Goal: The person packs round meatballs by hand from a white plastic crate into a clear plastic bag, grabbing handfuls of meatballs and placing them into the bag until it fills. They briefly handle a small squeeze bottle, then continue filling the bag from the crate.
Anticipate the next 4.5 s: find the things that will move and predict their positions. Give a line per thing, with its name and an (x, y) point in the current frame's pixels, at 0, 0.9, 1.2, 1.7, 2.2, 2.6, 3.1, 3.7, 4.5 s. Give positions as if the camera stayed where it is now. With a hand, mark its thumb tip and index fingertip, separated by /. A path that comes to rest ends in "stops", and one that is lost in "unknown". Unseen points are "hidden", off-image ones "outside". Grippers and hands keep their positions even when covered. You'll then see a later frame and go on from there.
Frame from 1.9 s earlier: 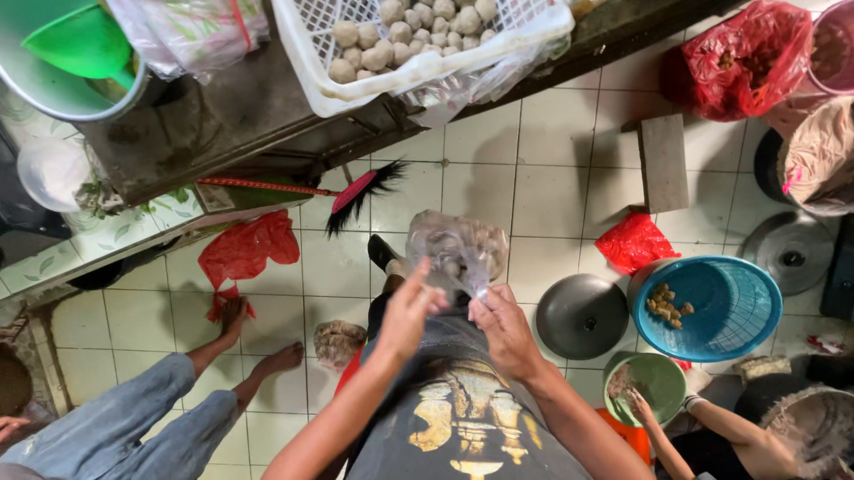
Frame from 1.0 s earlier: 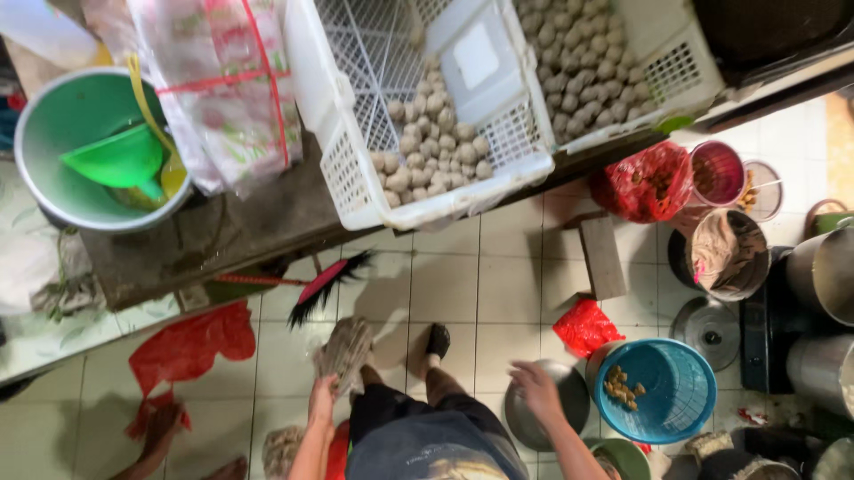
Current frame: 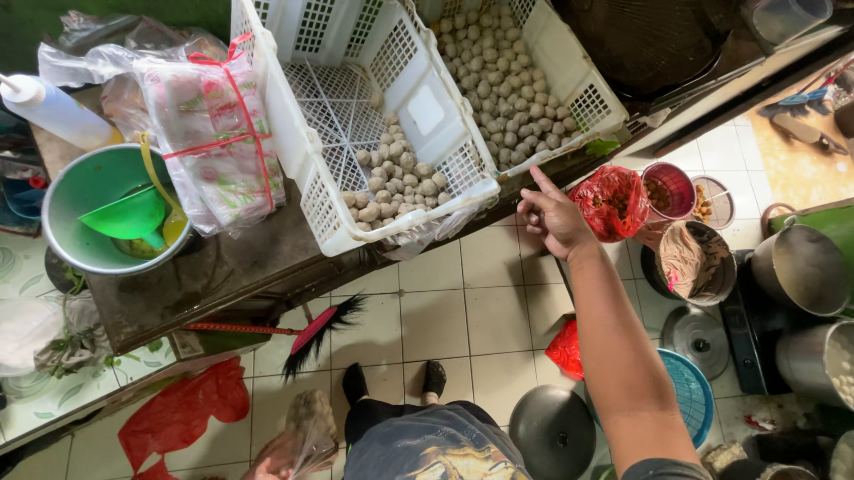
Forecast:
left hand: (285, 399)/(286, 400) (251, 418)/(226, 420) (277, 396)/(260, 388) (311, 422)/(301, 418) (330, 423)/(328, 421) (261, 288)/(269, 276) (221, 229)/(222, 215) (296, 272)/(287, 258) (393, 249)/(408, 216)
right hand: (527, 193)/(532, 169) (526, 195)/(530, 168) (535, 197)/(539, 170) (533, 196)/(532, 169) (512, 184)/(508, 158) (530, 214)/(525, 191) (529, 186)/(520, 170) (451, 254)/(443, 253) (407, 221)/(407, 222)

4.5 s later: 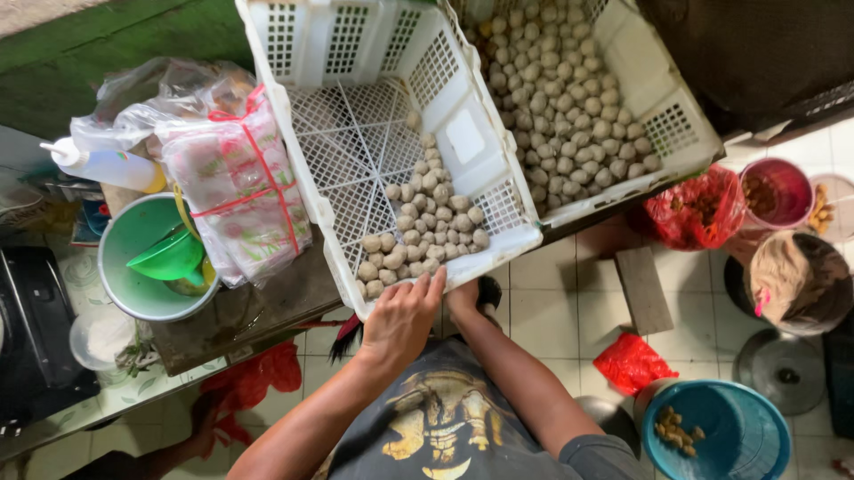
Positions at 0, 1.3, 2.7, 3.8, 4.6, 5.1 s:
bunch of red-printed plastic bags: hidden (493, 332) (516, 327) (517, 351) outside outside
clear plastic bag with red print: hidden hidden hidden hidden (613, 255) (608, 337)
left hand: (419, 299)/(437, 264) (481, 330)/(455, 280) (493, 318)/(502, 314) (439, 371)/(451, 340) (225, 81)/(133, 30) (333, 196)/(281, 148)
right hand: (442, 252)/(443, 250) (514, 349)/(505, 329) (566, 329)/(560, 313) (608, 344)/(608, 325) (718, 248)/(714, 234) (701, 303)/(676, 276)

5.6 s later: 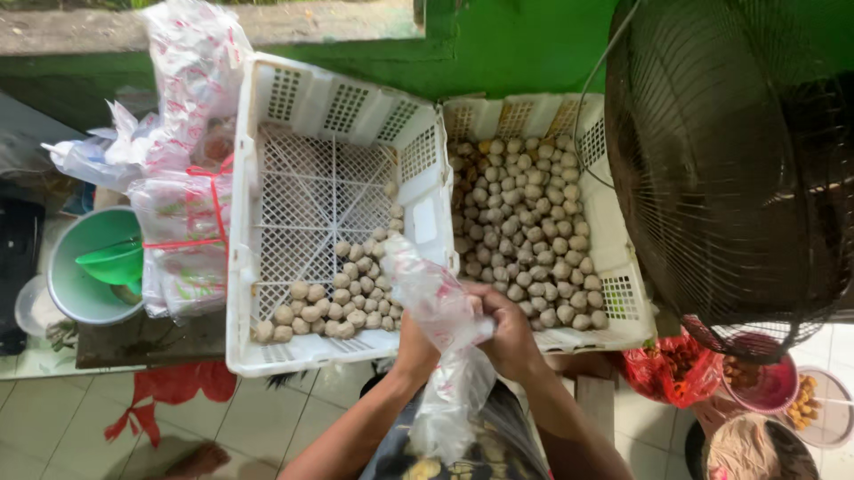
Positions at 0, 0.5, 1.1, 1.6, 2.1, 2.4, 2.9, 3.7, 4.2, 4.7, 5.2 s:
clear plastic bag with red print: (440, 333) (448, 310) (435, 321) (446, 296) (463, 282) (485, 277) (463, 302) (477, 291) (486, 277) (479, 286) (480, 292)
handful of meatballs: hidden hidden hidden hidden hidden hidden hidden hidden (500, 300) (479, 274) hidden
left hand: (455, 313)/(454, 305) (396, 300)/(410, 254) (410, 330)/(436, 310) (407, 336)/(411, 304) (449, 297)/(421, 207) (416, 269)/(414, 263) (411, 276)/(422, 279) (448, 271)/(457, 274) (472, 266)/(490, 265) (446, 271)/(461, 269) (452, 278)/(468, 278)
right hand: (466, 317)/(467, 292) (503, 270)/(500, 258) (500, 302)/(497, 293) (459, 295)/(461, 265) (492, 303)/(496, 266) (492, 286)/(513, 247) (567, 258)/(572, 260) (516, 292)/(518, 271) (513, 276)/(491, 272) (542, 310)/(549, 291) (526, 348)/(522, 331)

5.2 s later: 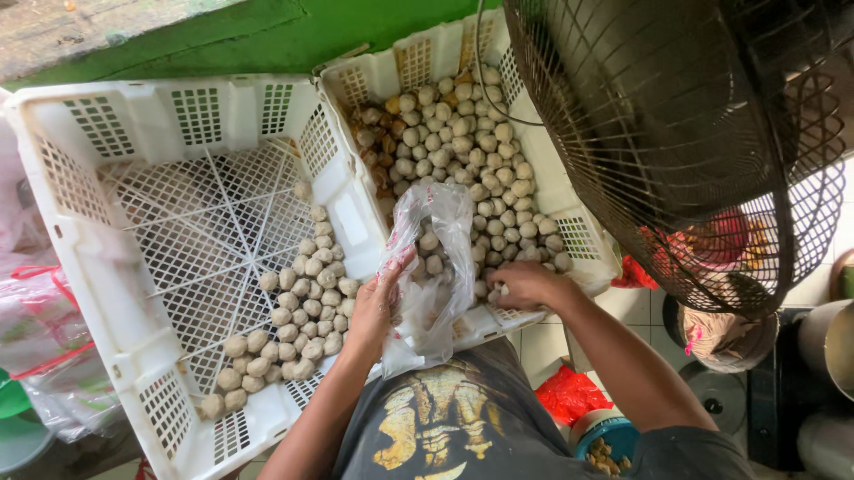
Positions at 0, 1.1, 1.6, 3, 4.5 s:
left hand: (394, 267)/(413, 258) (378, 276)/(393, 262) (385, 278)/(404, 264) (373, 283)/(389, 268) (389, 280)/(394, 304)
right hand: (495, 302)/(487, 285) (504, 233)/(524, 205) (510, 262)/(504, 238) (483, 217)/(480, 224) (442, 240)/(422, 238)

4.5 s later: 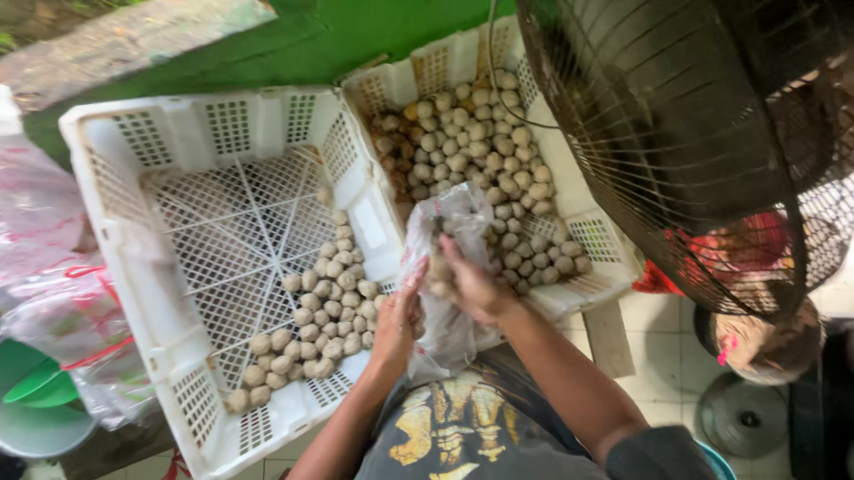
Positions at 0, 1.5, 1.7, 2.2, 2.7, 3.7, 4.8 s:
clear plastic bag with red print: (443, 273) (444, 286) (444, 289) (437, 286) (431, 283) stops
handful of meatballs: hidden (517, 281) (454, 264) hidden hidden hidden hidden
left hand: (407, 283)/(412, 306) (403, 288)/(417, 293) (404, 284)/(419, 294) (395, 292)/(409, 277) (415, 344)/(410, 319) (389, 326)/(391, 304) (393, 330)/(398, 316)
right hand: (459, 243)/(440, 242) (513, 289)/(494, 286) (450, 255)/(435, 248) (492, 265)/(503, 245) (500, 315)/(494, 297) (474, 244)/(450, 250) (518, 233)/(502, 230)

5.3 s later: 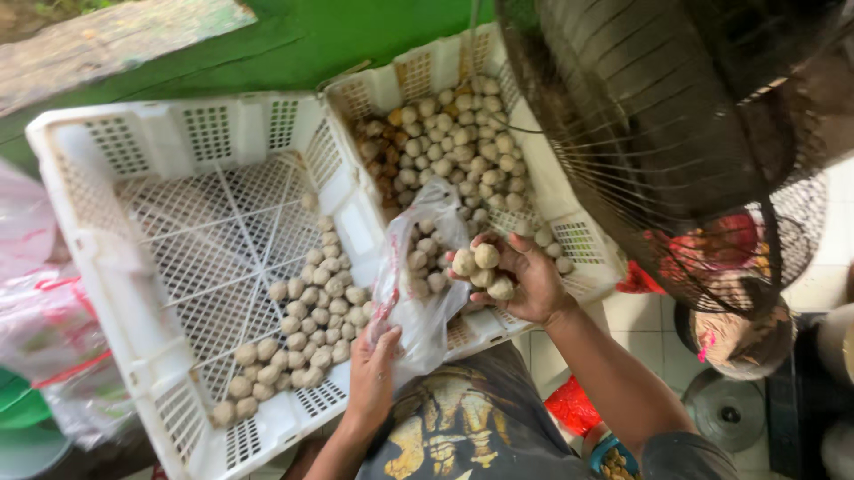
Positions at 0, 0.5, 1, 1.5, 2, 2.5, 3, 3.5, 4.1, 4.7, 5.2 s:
clear plastic bag with red print: (418, 283) (413, 283) (419, 281) (419, 279) (421, 282) (424, 279) (406, 286) (407, 298) (416, 289) (408, 290) (409, 300)
handful of meatballs: (483, 268) (427, 263) hidden hidden hidden hidden hidden hidden hidden hidden hidden
handful of meatballs: hidden hidden hidden hidden (485, 193) (500, 228) (421, 263) hidden hidden hidden hidden
left hand: (396, 330)/(400, 331) (370, 339)/(381, 339) (386, 336)/(384, 307) (378, 331)/(386, 305) (380, 338)/(385, 309) (382, 334)/(389, 305) (353, 331)/(365, 335) (348, 353)/(359, 344) (367, 341)/(375, 313) (357, 340)/(359, 316) (364, 338)/(378, 337)
right hand: (513, 232)/(475, 243) (486, 205)/(485, 214) (464, 215)/(461, 187) (487, 230)/(477, 194) (471, 193)/(474, 166) (529, 195)/(494, 202) (486, 197)/(464, 208) (469, 178)/(470, 155) (514, 178)/(480, 184) (511, 229)/(498, 200) (430, 259)/(423, 248)

